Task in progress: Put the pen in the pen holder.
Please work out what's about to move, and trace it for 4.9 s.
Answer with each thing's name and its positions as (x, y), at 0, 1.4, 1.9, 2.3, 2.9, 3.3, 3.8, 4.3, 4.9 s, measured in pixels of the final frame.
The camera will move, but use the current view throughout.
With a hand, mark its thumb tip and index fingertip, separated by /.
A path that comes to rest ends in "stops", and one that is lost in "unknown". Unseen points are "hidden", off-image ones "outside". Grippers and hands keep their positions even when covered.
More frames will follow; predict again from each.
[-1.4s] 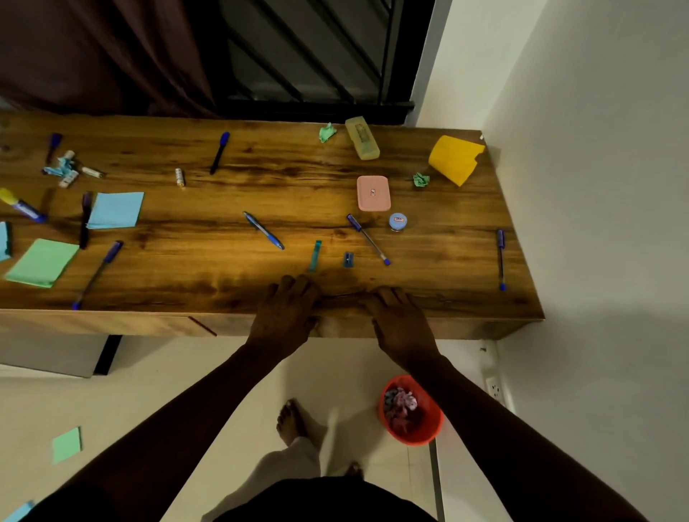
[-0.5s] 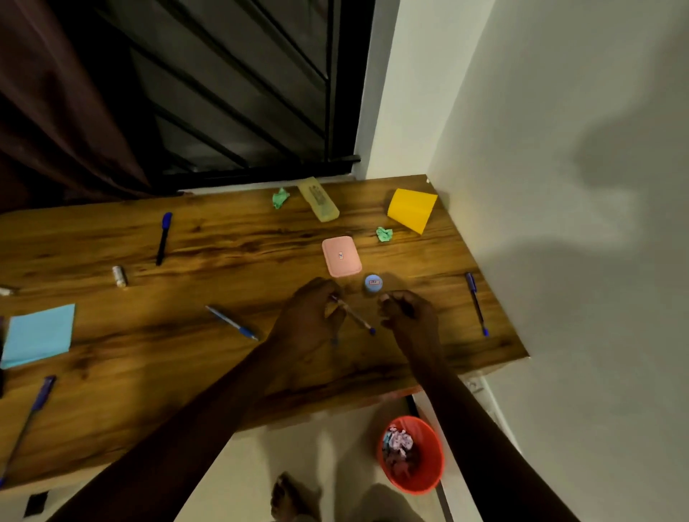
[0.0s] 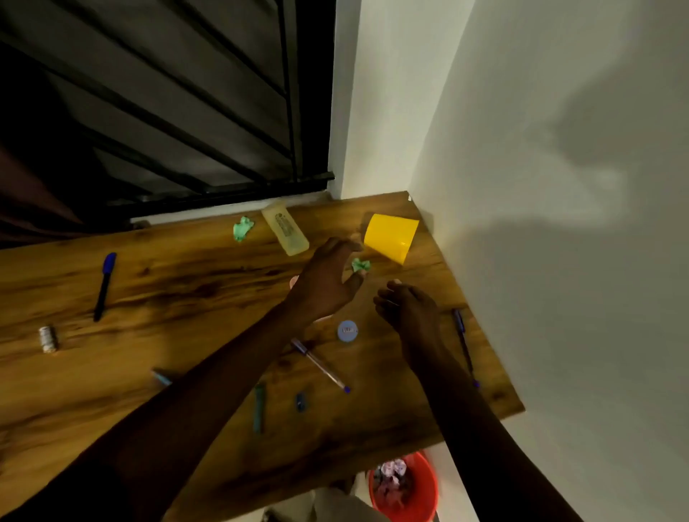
yellow pen holder: (391, 237) (226, 278) (193, 305) (197, 314) stops
light blue click pen: (162, 378) (162, 378) (162, 378) (162, 378) (169, 389) (94, 303) (145, 300) hidden hidden
clear pen with blue cap: (321, 366) (321, 366) (321, 366) (321, 366) (313, 344) (202, 276) (173, 293) (172, 297) hidden
black pen with blue cap: (104, 286) (104, 286) (104, 286) (104, 286) (104, 286) (104, 286) (104, 286) (104, 286) (94, 265)
left hand: (362, 273)/(360, 248) (215, 287)/(199, 275) (182, 314)/(169, 301) (162, 356)/(150, 362) (170, 361)/(166, 380) (103, 288)/(109, 300) (157, 290)/(159, 305) (151, 306)/(154, 306) (93, 281)/(89, 280)
right hand: (395, 284)/(387, 285) (245, 272)/(240, 271) (213, 299)/(212, 295) (291, 314)/(291, 311) (298, 333)/(295, 323) (198, 262)/(200, 245) (176, 291)/(168, 279) (177, 298)/(170, 280) (190, 294)/(182, 285)

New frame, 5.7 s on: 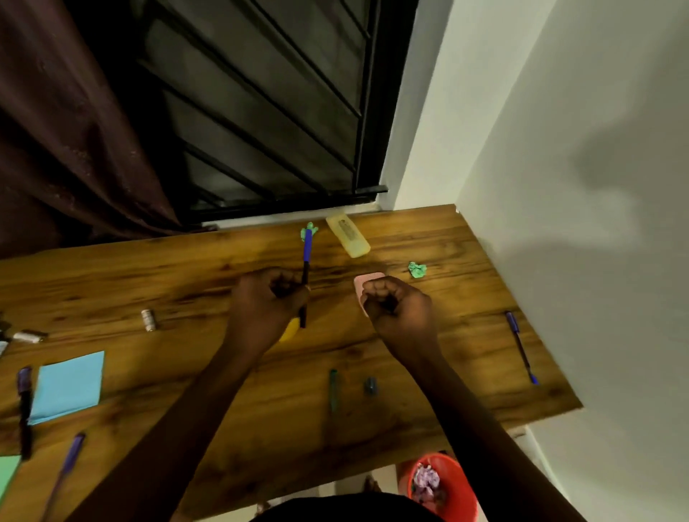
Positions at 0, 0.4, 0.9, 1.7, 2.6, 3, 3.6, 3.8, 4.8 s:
black pen with blue cap: (305, 278) (457, 318) (501, 325) (298, 288) hidden hidden hidden hidden hidden
clear pen with blue cap: (521, 347) (521, 347) (542, 333) (358, 281) (276, 297) hidden hidden hidden hidden
clear pen with blue cap: (62, 477) (62, 477) (62, 477) (62, 477) (62, 477) (62, 477) (67, 472) (55, 471) outside
black pen with purple-blue cap: (25, 412) (25, 412) (25, 412) (25, 412) (25, 412) (25, 412) (21, 419) (35, 408) (38, 353)
left hand: (307, 290)/(306, 284) (435, 335)/(431, 326) (465, 341)/(466, 327) (293, 303)/(288, 296) (251, 329)/(249, 323) (130, 442)/(124, 434) (74, 485)/(73, 490) (73, 484)/(76, 485) (13, 419)/(11, 405)
right hand: (369, 300)/(366, 291) (483, 324)/(488, 307) (542, 338)/(533, 340) (349, 274)/(347, 254) (288, 302)/(283, 284) (204, 367)/(200, 363) (22, 414)/(54, 402) (16, 408)/(54, 370) (35, 337)/(53, 335)

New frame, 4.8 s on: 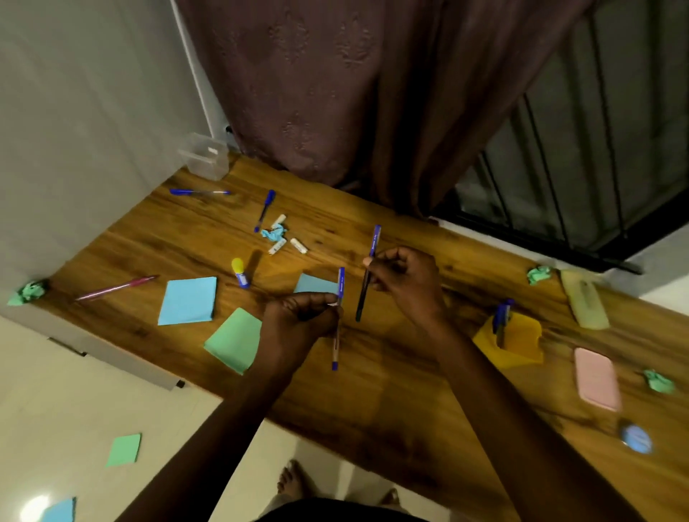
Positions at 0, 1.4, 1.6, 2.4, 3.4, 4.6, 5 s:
black pen with purple-blue cap: (367, 273) (542, 324) hidden hidden hidden hidden hidden
red pen: (116, 287) (116, 287) (116, 287) (159, 289) (162, 276) (417, 276) (509, 320)
clear pen with blue cap: (264, 211) (264, 211) (264, 211) (264, 211) (287, 204) (481, 269) (585, 317)
left hand: (335, 312)/(339, 301) (495, 336)/(498, 327) (464, 319)/(461, 312) (156, 285)/(160, 271) (140, 260)/(138, 251) (440, 275)/(440, 266) (541, 328)/(546, 316)
right hand: (367, 260)/(372, 263) (560, 330)/(557, 320) (520, 310)/(517, 304) (274, 226)/(278, 225) (276, 206)/(292, 204) (484, 279)/(485, 274) (586, 333)/(590, 323)

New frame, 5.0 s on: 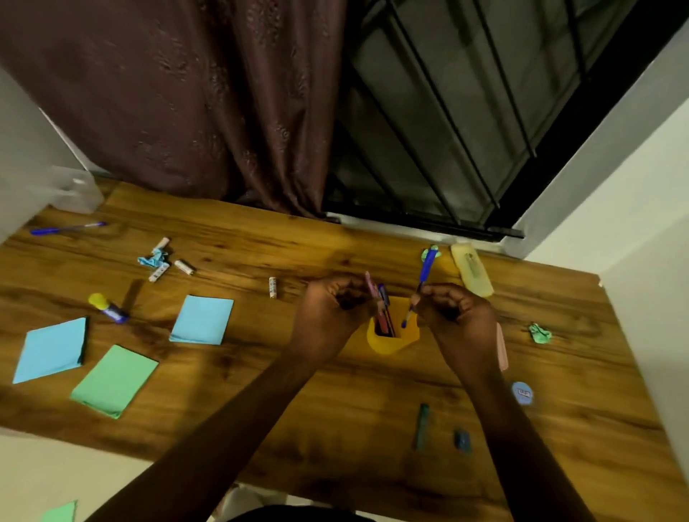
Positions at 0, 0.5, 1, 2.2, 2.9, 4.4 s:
clear pen with blue cap: (420, 285) (390, 304) hidden hidden hidden hidden
clear pen with blue cap: (67, 228) (67, 228) (67, 228) (68, 227) (119, 224) hidden
left hand: (378, 305)/(378, 293) (386, 322)/(379, 306) (249, 282)/(244, 282) outside (79, 242)/(81, 234) (376, 347)/(377, 293)
right hand: (418, 300)/(421, 290) (405, 320)/(403, 308) (297, 271)/(297, 269) (78, 232)/(82, 226) (128, 239)/(124, 231) (419, 324)/(424, 311)

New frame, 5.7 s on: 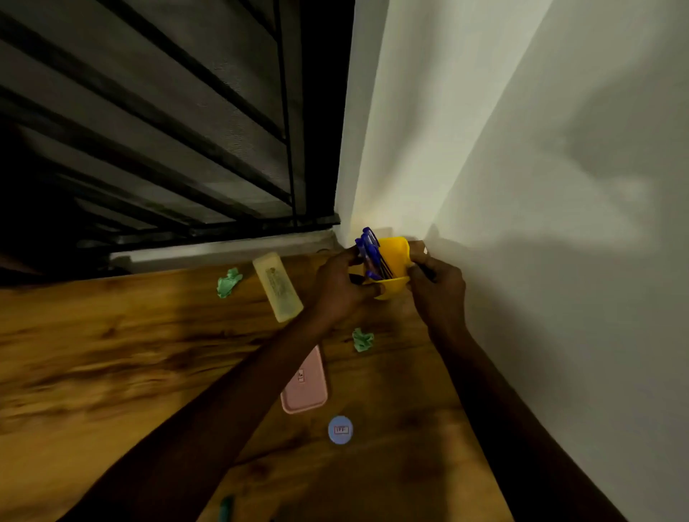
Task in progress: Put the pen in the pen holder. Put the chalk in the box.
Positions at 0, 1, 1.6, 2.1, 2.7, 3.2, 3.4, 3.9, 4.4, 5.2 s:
yellow pen holder: (389, 267) (407, 258) stops
left hand: (385, 289)/(371, 252) (382, 287)/(362, 241) (266, 379)/(258, 355) outside/(76, 482) outside outside outside outside outside outside
right hand: (412, 264)/(400, 250) (431, 262)/(435, 256) (333, 374)/(330, 362) (165, 505)/(162, 491) outside outside outside outside outside outside

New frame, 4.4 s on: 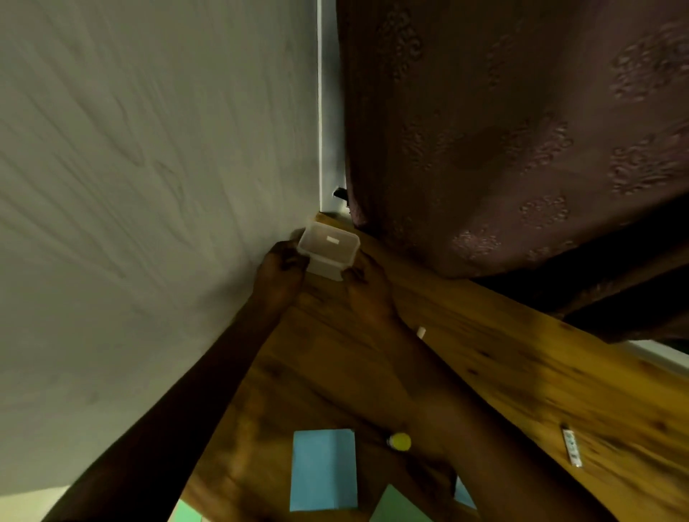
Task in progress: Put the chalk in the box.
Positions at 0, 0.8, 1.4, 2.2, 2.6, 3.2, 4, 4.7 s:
clear plastic box: (328, 250) (634, 515) outside outside stops
white chalk piece: (572, 447) (572, 447) (572, 447) (587, 463) (589, 461) outside outside outside
white chalk piece: (431, 384) (431, 384) (431, 384) (431, 384) (426, 379) (494, 444) outside hidden
left hand: (306, 253)/(304, 245) (547, 486)/(536, 474) outside (456, 411)/(462, 404) (438, 387)/(423, 365) (506, 459)/(501, 445) outside (470, 420)/(488, 394)
right hand: (342, 269)/(343, 249) outside/(642, 483) outside (629, 496)/(590, 467) (595, 478)/(587, 464) outside outside outside/(593, 520)

